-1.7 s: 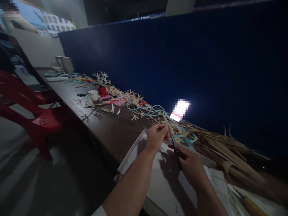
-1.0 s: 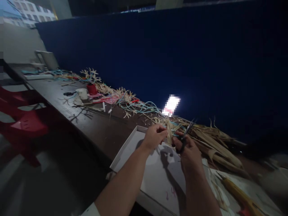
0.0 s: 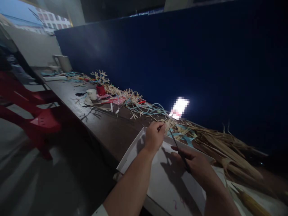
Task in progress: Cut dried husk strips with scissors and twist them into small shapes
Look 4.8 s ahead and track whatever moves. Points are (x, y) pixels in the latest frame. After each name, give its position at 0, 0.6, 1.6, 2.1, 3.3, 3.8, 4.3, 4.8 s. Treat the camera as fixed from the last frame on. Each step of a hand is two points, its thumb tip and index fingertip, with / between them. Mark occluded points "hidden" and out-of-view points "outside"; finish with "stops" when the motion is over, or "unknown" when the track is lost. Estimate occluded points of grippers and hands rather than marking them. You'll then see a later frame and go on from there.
black-handled scissors: (179, 151) (180, 151) (181, 151) (181, 149) (187, 149) (182, 150) (181, 151) (184, 149)
small dried husk strip: (167, 125) (168, 125) (169, 125) (171, 125) (175, 126) (172, 125) (170, 125) (172, 128)
left hand: (165, 125)/(166, 126) (166, 125)/(168, 127) (167, 126)/(168, 127) (172, 129)/(170, 124) (179, 137)/(174, 134) (170, 128)/(170, 129) (167, 127)/(168, 128) (171, 130)/(172, 131)
right hand: (173, 154)/(171, 148) (173, 154)/(171, 146) (174, 153)/(172, 148) (175, 153)/(173, 147) (180, 150)/(178, 144) (175, 153)/(174, 146) (174, 152)/(172, 146) (178, 151)/(175, 144)

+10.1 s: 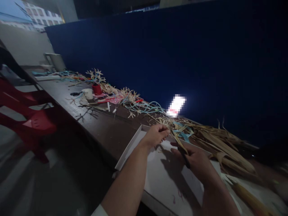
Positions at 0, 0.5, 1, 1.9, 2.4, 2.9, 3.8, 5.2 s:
black-handled scissors: (180, 149) (214, 147) (194, 139) (180, 145) (180, 144) (189, 140) (193, 140) (176, 146)
small dried husk strip: (171, 130) (172, 131) (168, 127) (170, 127) (171, 128) (171, 125) (178, 135) (167, 126)
left hand: (170, 131)/(169, 132) (172, 130)/(170, 131) (170, 128)/(168, 127) (171, 128)/(169, 128) (173, 128)/(171, 130) (171, 127)/(172, 129) (179, 135)/(176, 136) (168, 124)/(165, 125)
right hand: (174, 151)/(171, 144) (213, 137)/(201, 136) (189, 141)/(184, 137) (173, 144)/(170, 139) (174, 145)/(170, 139) (180, 140)/(180, 135) (181, 139)/(184, 132) (170, 147)/(167, 143)

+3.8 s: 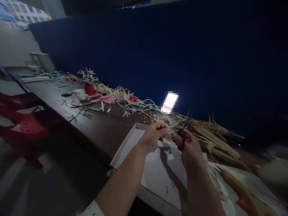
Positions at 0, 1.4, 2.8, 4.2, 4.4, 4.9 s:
black-handled scissors: (184, 133) (168, 140) (168, 140) (168, 139) (174, 134) (169, 137)
small dried husk strip: (170, 130) (159, 122) stops
left hand: (170, 129)/(168, 131) (160, 119)/(157, 121) (160, 120)/(158, 121) (160, 120)/(159, 122) (159, 119)/(158, 120) (159, 119)/(156, 120)
right hand: (173, 133)/(175, 127) (162, 141)/(160, 138) (162, 141)/(160, 137) (162, 139)/(161, 137) (167, 136)/(165, 133) (162, 137)/(162, 134)

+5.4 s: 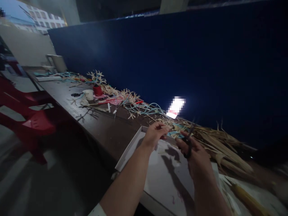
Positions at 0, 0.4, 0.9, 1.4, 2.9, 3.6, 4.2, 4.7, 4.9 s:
black-handled scissors: (189, 140) (196, 140) (195, 139) (175, 146) (175, 146) (181, 143) (211, 143) (211, 146) (214, 146)
small dried husk strip: (171, 128) (180, 139) (179, 137) (166, 125) (166, 124) (163, 125) (165, 131) (161, 148) (163, 147)
left hand: (171, 128)/(167, 128) (182, 139)/(177, 139) (178, 135)/(176, 136) (166, 123)/(164, 126) (164, 121)/(163, 124) (163, 121)/(162, 123) (166, 129)/(165, 131) (160, 145)/(160, 147) (153, 141)/(154, 143)
right hand: (178, 139)/(181, 131) (184, 139)/(187, 130) (183, 138)/(187, 131) (169, 146)/(167, 140) (169, 147)/(167, 143) (174, 143)/(174, 139) (205, 136)/(202, 139) (206, 136)/(204, 140) (209, 137)/(206, 140)

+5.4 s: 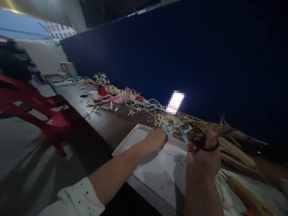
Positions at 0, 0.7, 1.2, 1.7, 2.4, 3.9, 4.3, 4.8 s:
black-handled scissors: (212, 140) (209, 138) (192, 133) (194, 134) (191, 135) (188, 133) stops
small dried husk strip: (162, 138) (171, 135) (176, 131) (179, 133) (177, 134) (176, 133) (174, 129) (174, 129)
left hand: (163, 142)/(165, 143) (172, 135)/(171, 135) (176, 131)/(176, 132) (181, 132)/(179, 135) (179, 133)/(176, 136) (176, 131)/(175, 132) (175, 127)/(173, 128) (173, 126)/(171, 130)
right hand: (209, 130)/(206, 133) (201, 130)/(201, 129) (181, 130)/(186, 125) (183, 130)/(188, 125) (180, 130)/(185, 126) (178, 131)/(182, 127) stops

